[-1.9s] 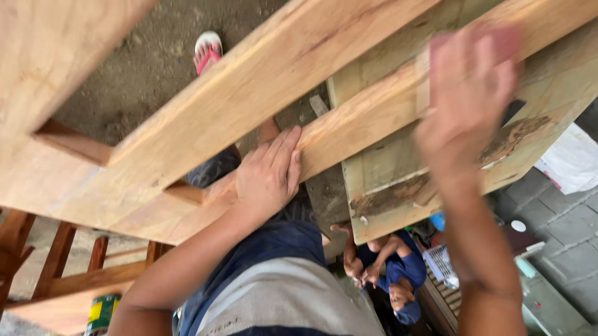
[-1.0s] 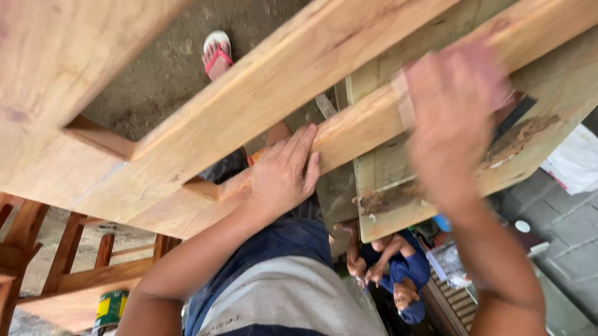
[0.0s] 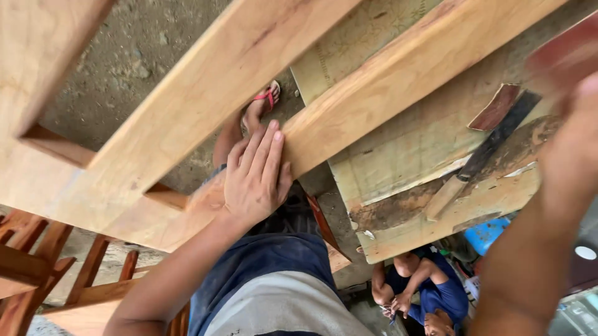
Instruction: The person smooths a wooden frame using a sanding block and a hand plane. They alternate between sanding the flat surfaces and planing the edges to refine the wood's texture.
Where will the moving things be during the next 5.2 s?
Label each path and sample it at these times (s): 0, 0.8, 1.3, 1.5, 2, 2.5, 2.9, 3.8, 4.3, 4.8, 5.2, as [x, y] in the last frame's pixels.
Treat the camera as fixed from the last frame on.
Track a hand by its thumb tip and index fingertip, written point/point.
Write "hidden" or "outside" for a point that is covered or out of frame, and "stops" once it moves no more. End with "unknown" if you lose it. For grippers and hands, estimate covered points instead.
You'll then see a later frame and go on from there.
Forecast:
square reddish sandpaper pad: [567, 56] [407, 134] stops
wide chisel with wooden handle: [483, 156] [483, 145] [430, 207] [335, 238] [313, 201] [292, 178] [297, 167] [302, 160] [352, 158] [297, 162] [299, 158]
left hand: [288, 161]/[281, 133] [332, 137]/[330, 102] [348, 108]/[356, 71] [302, 141]/[314, 108] [320, 127]/[332, 91] [272, 143]/[302, 122] [274, 140]/[306, 118] [281, 136]/[307, 115] [285, 134]/[312, 110] [276, 137]/[299, 119] [279, 134]/[302, 118]
right hand: [590, 83]/[570, 97] [443, 176]/[475, 171] [375, 223]/[393, 223] [299, 266]/[323, 246] [268, 236]/[300, 216] [239, 210]/[293, 191] [236, 192]/[292, 182] [237, 186]/[284, 174] [278, 178]/[339, 178] [233, 184]/[286, 173] [234, 180]/[284, 173]

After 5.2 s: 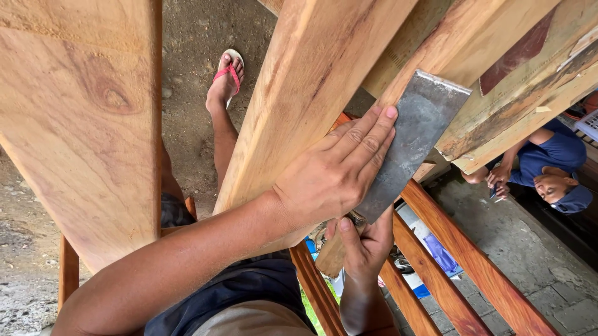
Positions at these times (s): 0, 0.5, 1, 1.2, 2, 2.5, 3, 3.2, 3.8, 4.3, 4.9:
wide chisel with wooden handle: [397, 163] [446, 122] [445, 144] [426, 156] [406, 164] [410, 156] [481, 141] [435, 153] [404, 161] [411, 154] [427, 179]
left hand: [376, 162]/[393, 130] [412, 126]/[442, 85] [397, 115]/[435, 80] [389, 155]/[412, 118] [381, 161]/[401, 127] [382, 153]/[404, 120] [383, 129]/[426, 93] [402, 139]/[427, 101] [380, 164]/[402, 129] [389, 153]/[413, 116] [351, 195]/[369, 167]
right hand: [345, 218]/[382, 178] [374, 192]/[421, 144] [386, 209]/[431, 169] [377, 218]/[411, 173] [356, 221]/[384, 180] [356, 216]/[384, 175] [414, 200]/[468, 168] [382, 218]/[423, 178] [352, 219]/[394, 183] [356, 210]/[398, 170] [370, 232]/[418, 203]

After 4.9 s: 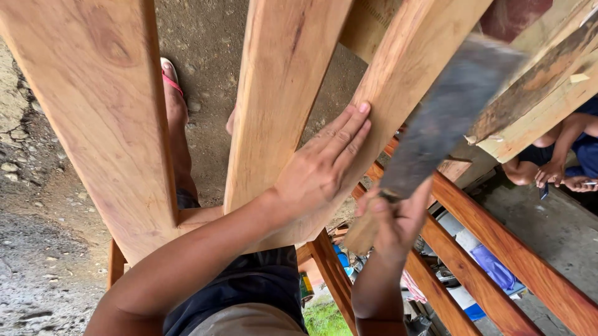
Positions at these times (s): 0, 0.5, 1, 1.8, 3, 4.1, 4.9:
wide chisel with wooden handle: [435, 138] [372, 163] [369, 164] [431, 145] [464, 119] [343, 248] [327, 256]
left hand: [353, 157]/[368, 124] [350, 163]/[362, 131] [347, 162]/[361, 129] [363, 137]/[381, 101] [335, 148]/[371, 126] [271, 254]/[282, 240] [295, 234]/[305, 220]
right hand: [379, 200]/[429, 166] [339, 213]/[374, 179] [330, 216]/[369, 186] [376, 198]/[428, 167] [416, 175]/[463, 137] [323, 275]/[330, 258] [306, 282]/[314, 270]

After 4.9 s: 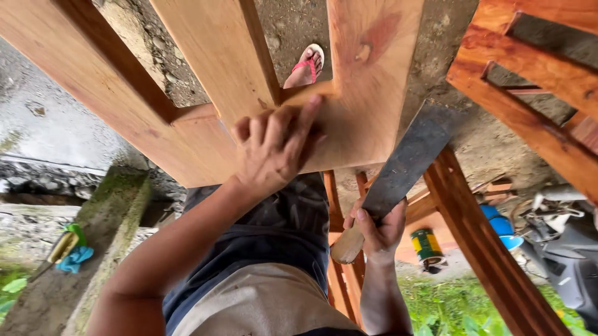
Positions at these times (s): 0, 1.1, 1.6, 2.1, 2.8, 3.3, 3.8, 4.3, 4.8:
wide chisel with wooden handle: [397, 177] [319, 174] [333, 166] [381, 163] [328, 175] [338, 157] [333, 165] [329, 164] [346, 130]
left hand: [318, 131]/[317, 100] [292, 134]/[321, 117] [296, 132]/[322, 113] [293, 130]/[314, 105] [291, 135]/[317, 111] [293, 134]/[314, 103] [285, 135]/[310, 105] [285, 128]/[309, 101] [287, 126]/[310, 97]
right hand: [361, 212]/[376, 197] [296, 203]/[345, 180] [315, 201]/[361, 177] [345, 196]/[394, 179] [309, 213]/[357, 188] [324, 195]/[364, 176] [320, 207]/[364, 180] [319, 204]/[361, 184] [341, 175]/[370, 156]

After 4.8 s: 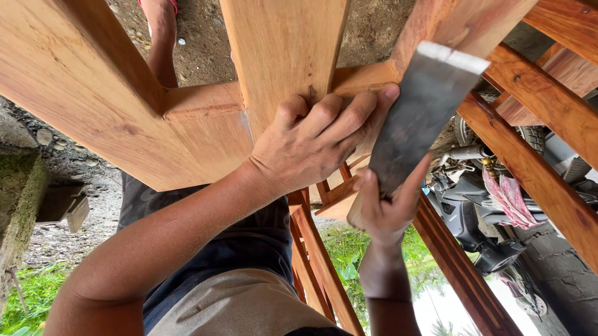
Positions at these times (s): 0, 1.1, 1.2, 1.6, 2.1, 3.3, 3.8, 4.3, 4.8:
wide chisel with wooden handle: [411, 131] [404, 159] [403, 158] [408, 140] [415, 136] [404, 148] [506, 105] [406, 150] [410, 146]
left hand: [346, 125]/[391, 93] [354, 130]/[384, 99] [358, 137]/[383, 103] [366, 127]/[386, 92] [365, 125]/[382, 95] [361, 135]/[378, 102] [365, 109]/[393, 60] [366, 150]/[379, 117] [371, 141]/[390, 109]
right hand: [374, 172]/[428, 157] [376, 199]/[434, 161] [377, 193]/[430, 159] [384, 176]/[439, 142] [389, 169]/[446, 134] [379, 181]/[433, 151] [432, 159]/[533, 139] [386, 179]/[435, 142] [391, 178]/[437, 137]

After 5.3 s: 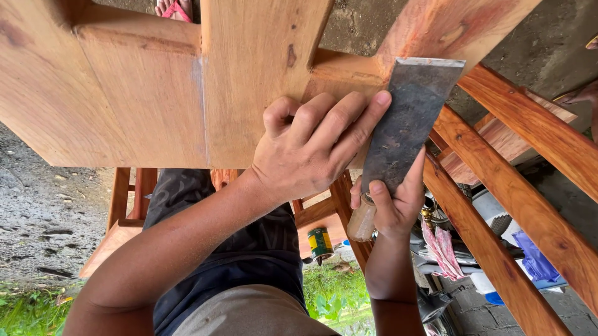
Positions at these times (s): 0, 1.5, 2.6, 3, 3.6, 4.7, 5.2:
wide chisel with wooden handle: [402, 140] [504, 105] [408, 127] [403, 127] [507, 78] [410, 114] [445, 60]
left hand: [355, 131]/[383, 94] [363, 115]/[396, 68] [371, 101]/[402, 53] [365, 98]/[398, 47] [393, 125]/[397, 35] [362, 95]/[399, 39] [373, 60]/outside
right hand: [376, 182]/[422, 143] [440, 152]/[523, 123] [367, 172]/[430, 141] [365, 171]/[429, 142] [417, 145]/[520, 120] [359, 163]/[426, 141] [377, 131]/[465, 104]

